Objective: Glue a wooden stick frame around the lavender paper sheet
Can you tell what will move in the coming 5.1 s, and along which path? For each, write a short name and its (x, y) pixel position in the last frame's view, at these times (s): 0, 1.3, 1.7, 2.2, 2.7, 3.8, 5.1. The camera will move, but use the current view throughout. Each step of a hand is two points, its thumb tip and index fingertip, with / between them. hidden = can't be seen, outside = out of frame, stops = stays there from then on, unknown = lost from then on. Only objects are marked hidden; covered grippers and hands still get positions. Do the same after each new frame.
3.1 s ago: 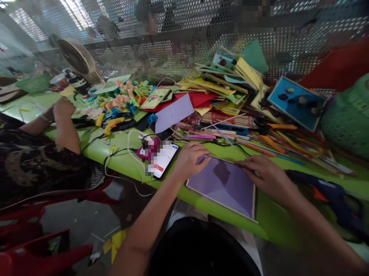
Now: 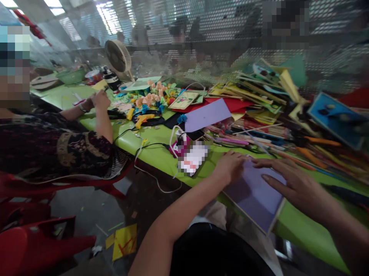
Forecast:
lavender paper sheet with wooden stick frame: (255, 193) (254, 184) (254, 183) (254, 182) (255, 183) (272, 196) (275, 193)
dark blue hot glue gun: (353, 199) (353, 199) (353, 199) (353, 199) (353, 199) outside outside
right hand: (262, 176)/(253, 168) (292, 219)/(287, 211) (299, 219)/(295, 215) outside unknown

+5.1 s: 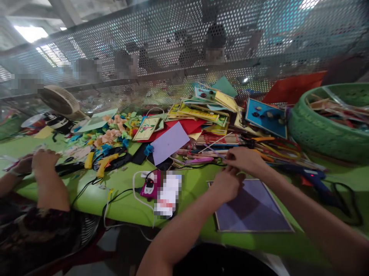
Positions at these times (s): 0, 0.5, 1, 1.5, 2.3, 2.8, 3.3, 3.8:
thin green paper strip: hidden hidden hidden hidden hidden hidden (242, 157) (260, 158)
left hand: (243, 184)/(242, 178) (241, 181)/(241, 179) (217, 157)/(219, 157) (212, 155)/(212, 156) (232, 157)/(237, 155) (233, 156)/(236, 156) (230, 152)/(233, 151) (232, 153)/(233, 150)

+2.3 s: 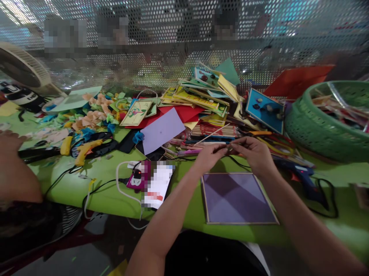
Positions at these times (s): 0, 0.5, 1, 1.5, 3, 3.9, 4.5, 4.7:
thin green paper strip: hidden hidden (238, 151) (257, 152) (327, 209) stops
left hand: (229, 150)/(233, 148) (230, 149)/(232, 149) (227, 145)/(230, 144) (231, 146)/(232, 142) (235, 149)/(228, 148) (225, 145)/(217, 144) (227, 147)/(221, 146) (231, 151)/(226, 148)
right hand: (229, 144)/(232, 144) (235, 149)/(235, 148) (261, 150)/(258, 149) (282, 147)/(277, 145) (235, 147)/(231, 150) (229, 152)/(223, 152) (229, 149)/(223, 146) (230, 150)/(227, 147)

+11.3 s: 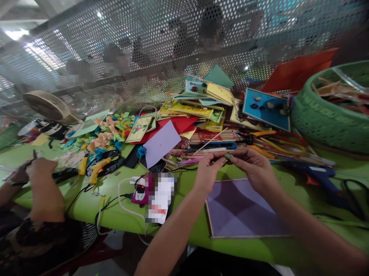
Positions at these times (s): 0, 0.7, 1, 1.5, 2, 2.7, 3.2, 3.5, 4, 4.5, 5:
right hand: (230, 158)/(231, 154) (229, 158)/(231, 156) (230, 157)/(231, 160) (230, 163)/(228, 168) (231, 163)/(230, 168) (232, 161)/(236, 169) (231, 159)/(228, 156) (231, 160)/(228, 156) (230, 161)/(226, 159) (230, 161)/(226, 155) (231, 162)/(227, 160)

